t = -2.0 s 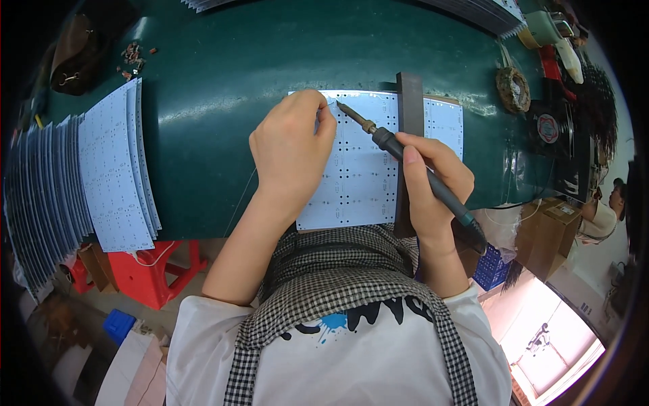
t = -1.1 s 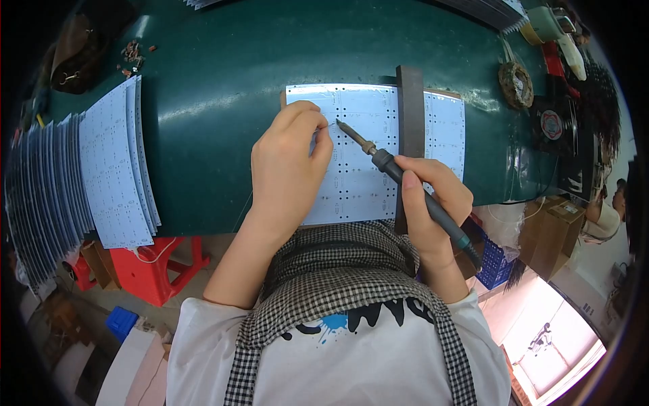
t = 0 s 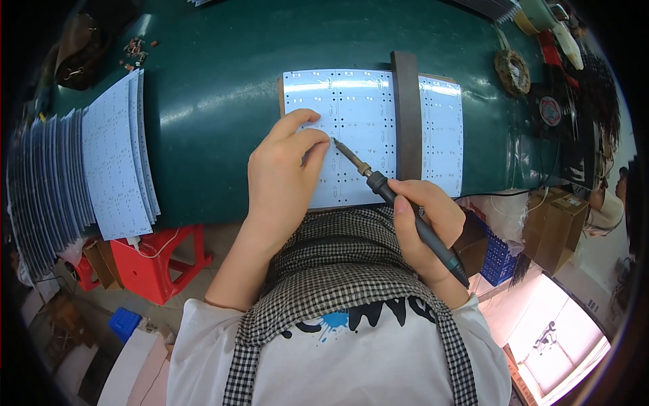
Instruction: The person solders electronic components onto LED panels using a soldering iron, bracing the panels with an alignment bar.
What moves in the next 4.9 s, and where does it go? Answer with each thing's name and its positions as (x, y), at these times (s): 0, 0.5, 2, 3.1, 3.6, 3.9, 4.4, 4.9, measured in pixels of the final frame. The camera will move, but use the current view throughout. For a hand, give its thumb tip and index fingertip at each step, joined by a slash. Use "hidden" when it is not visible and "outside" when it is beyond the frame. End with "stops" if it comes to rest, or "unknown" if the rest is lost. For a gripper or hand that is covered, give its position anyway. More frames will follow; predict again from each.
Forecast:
soldering iron: (396, 201) (396, 202) (394, 243) (399, 251) (430, 128) (483, 144) (512, 150) (531, 179)
white LED circuit panel: (371, 138) (371, 138) (371, 138) (371, 138) (371, 138) (371, 138) (379, 137) (385, 170)
dark metal alignment bar: (409, 132) (409, 132) (409, 132) (409, 132) (407, 125) (455, 141) (487, 145) (493, 150)
thin solder wire: (331, 140) (329, 141) (329, 189) (332, 192) (245, 205) (260, 180) (261, 199) (262, 221)
left hand: (320, 146)/(318, 141) (317, 150)/(316, 140) (321, 195)/(318, 190) (324, 197)/(322, 193) (248, 175)/(243, 167) (266, 150)/(266, 140) (283, 140)/(276, 136) (255, 181)/(248, 169)
right hand: (396, 199)/(397, 183) (395, 199)/(397, 184) (396, 243)/(395, 230) (404, 255)/(403, 237) (394, 139)/(416, 126) (448, 146)/(467, 140) (481, 147)/(491, 141) (488, 170)/(515, 162)

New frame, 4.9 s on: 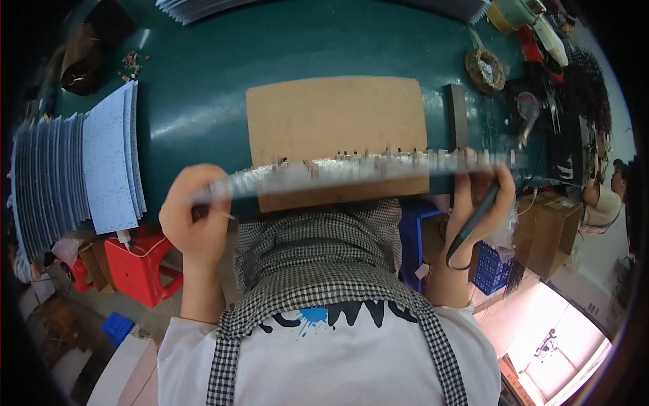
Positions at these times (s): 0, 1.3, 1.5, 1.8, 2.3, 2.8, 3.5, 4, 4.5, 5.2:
soldering iron: (502, 175) (477, 197) (477, 197) (474, 201) (475, 196) (475, 194) (473, 193) (472, 191) (462, 184) (459, 179)
white LED circuit panel: (343, 171) (337, 205) (337, 206) (336, 209) (336, 207) (337, 199) (335, 197) (332, 197) (328, 189) (322, 185)
left hand: (225, 181)/(218, 169) (239, 209)/(226, 203) (237, 208)/(225, 203) (230, 211)/(222, 204) (225, 211)/(214, 200) (223, 205)/(215, 190) (232, 203)/(221, 190) (235, 200)/(225, 185) (235, 191)/(222, 174) (219, 189)/(217, 168)
right hand: (455, 169)/(483, 158) (448, 216)/(458, 197) (445, 215)/(458, 197) (447, 217)/(457, 199) (445, 215)/(454, 197) (448, 207)/(456, 190) (445, 210)/(454, 191) (442, 208)/(450, 189) (429, 194)/(434, 181) (426, 193)/(433, 182)

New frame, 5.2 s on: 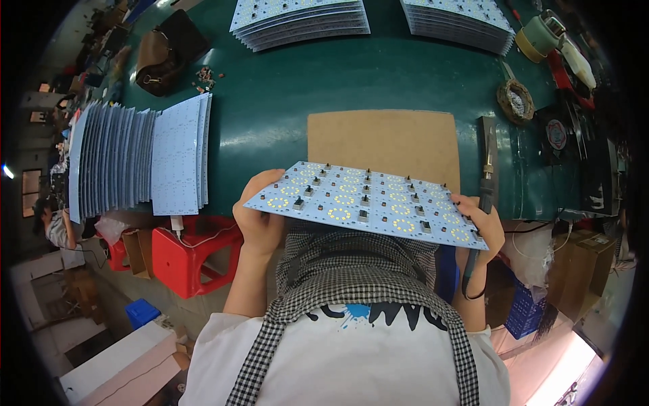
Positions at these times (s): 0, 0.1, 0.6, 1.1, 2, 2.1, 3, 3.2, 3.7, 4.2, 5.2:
soldering iron: (486, 201) (485, 202) (436, 217) (529, 206) (486, 189) (519, 180) (563, 167) (524, 180) (479, 162) (474, 163) (474, 182)
white LED circuit panel: (365, 199) (365, 198) (341, 194) (403, 143) (393, 157) stops
thin solder wire: hidden hidden hidden (382, 230) hidden hidden (402, 133) (411, 130) (421, 123) (422, 123) (423, 144)
left hand: (277, 193)/(278, 174) (274, 192)/(277, 172) (294, 221)/(302, 197) (357, 205)/(380, 168) (371, 199)/(372, 207) (320, 184)/(327, 194) (392, 140)/(390, 136) (405, 133)/(401, 128) (417, 130)/(411, 128) (415, 127)/(411, 126) (418, 151)/(418, 146)
right hand: (456, 214)/(462, 204) (455, 215)/(461, 205) (414, 234)/(411, 224) (501, 202)/(516, 196) (463, 193)/(474, 172) (507, 197)/(514, 168) (551, 152)/(552, 144) (522, 178)/(524, 167) (486, 156)/(476, 151) (477, 158)/(472, 150) (479, 181)/(476, 173)

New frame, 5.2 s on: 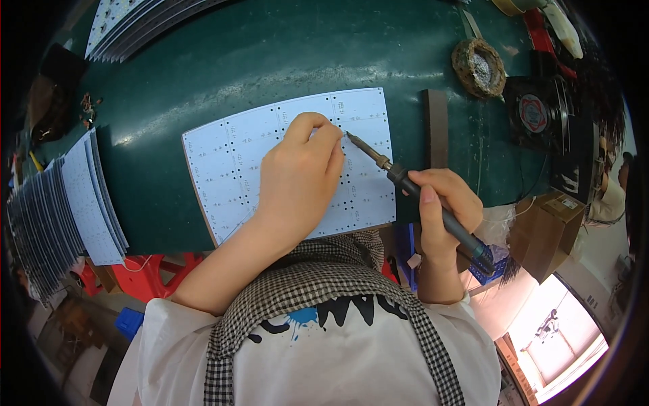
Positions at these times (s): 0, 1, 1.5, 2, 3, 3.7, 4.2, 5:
soldering iron: (414, 189) (414, 223) (413, 237) (419, 259) (495, 201) (381, 160) (365, 160) (364, 169)
thin solder wire: (343, 135) (350, 166) (347, 186) (348, 208) hidden (288, 115) (292, 114) (297, 118)
left hand: (336, 146)/(335, 139) (339, 177)/(338, 171) (340, 198)/(340, 192) (340, 223)/(341, 215) (202, 212)/(202, 208) (278, 127)/(275, 124) (284, 124)/(280, 121) (287, 127)/(284, 124)
right hand: (421, 188)/(418, 175) (419, 224)/(417, 210) (417, 239)/(418, 225) (423, 259)/(424, 246) (493, 202)/(503, 190) (388, 159)/(384, 144) (373, 158)/(369, 143) (370, 168)/(366, 151)

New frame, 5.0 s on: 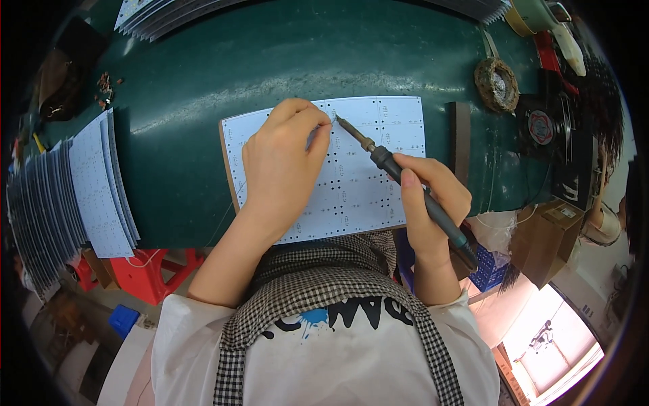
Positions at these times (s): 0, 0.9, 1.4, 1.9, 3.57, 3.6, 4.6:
soldering iron: (399, 174) (398, 207) (400, 223) (405, 246) (517, 164) (510, 154) (351, 170)
thin solder wire: (333, 121) (336, 145) (336, 166) (339, 193) (118, 170) (122, 168) (286, 121)
left hand: (322, 128)/(320, 125) (330, 154)/(325, 151) (327, 175)/(328, 166) (331, 203)/(329, 196) (118, 184)/(116, 182) (127, 178)/(126, 175) (277, 128)/(275, 125)
right hand: (403, 173)/(401, 157) (403, 207)/(403, 192) (404, 221)/(403, 207) (410, 245)/(410, 233) (519, 159)/(523, 149) (516, 156)/(521, 146) (356, 167)/(352, 155)

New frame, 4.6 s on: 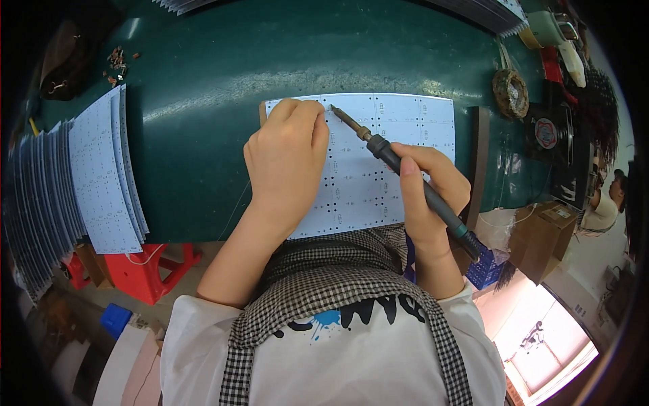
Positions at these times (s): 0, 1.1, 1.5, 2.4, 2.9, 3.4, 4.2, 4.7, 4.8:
soldering iron: (396, 162) (404, 212) (398, 221) (398, 229) (400, 226) (397, 245) (399, 264) (393, 267) (392, 270)
thin solder wire: (328, 111) (325, 158) (330, 163) (329, 188) (331, 204) (330, 191) (332, 220) (334, 212) (335, 215)
left hand: (319, 117)/(316, 114) (318, 165)/(312, 158) (321, 172)/(318, 168) (320, 200)/(317, 194) (321, 211)/(317, 207) (320, 200)/(320, 198) (325, 227)/(321, 222) (324, 219)/(323, 217) (322, 220)/(325, 214)
right hand: (401, 160)/(399, 148) (409, 209)/(407, 197) (402, 218)/(400, 205) (402, 228)/(402, 213) (403, 226)/(403, 213) (401, 243)/(400, 231) (403, 263)/(402, 253) (398, 268)/(396, 254) (397, 269)/(395, 257)

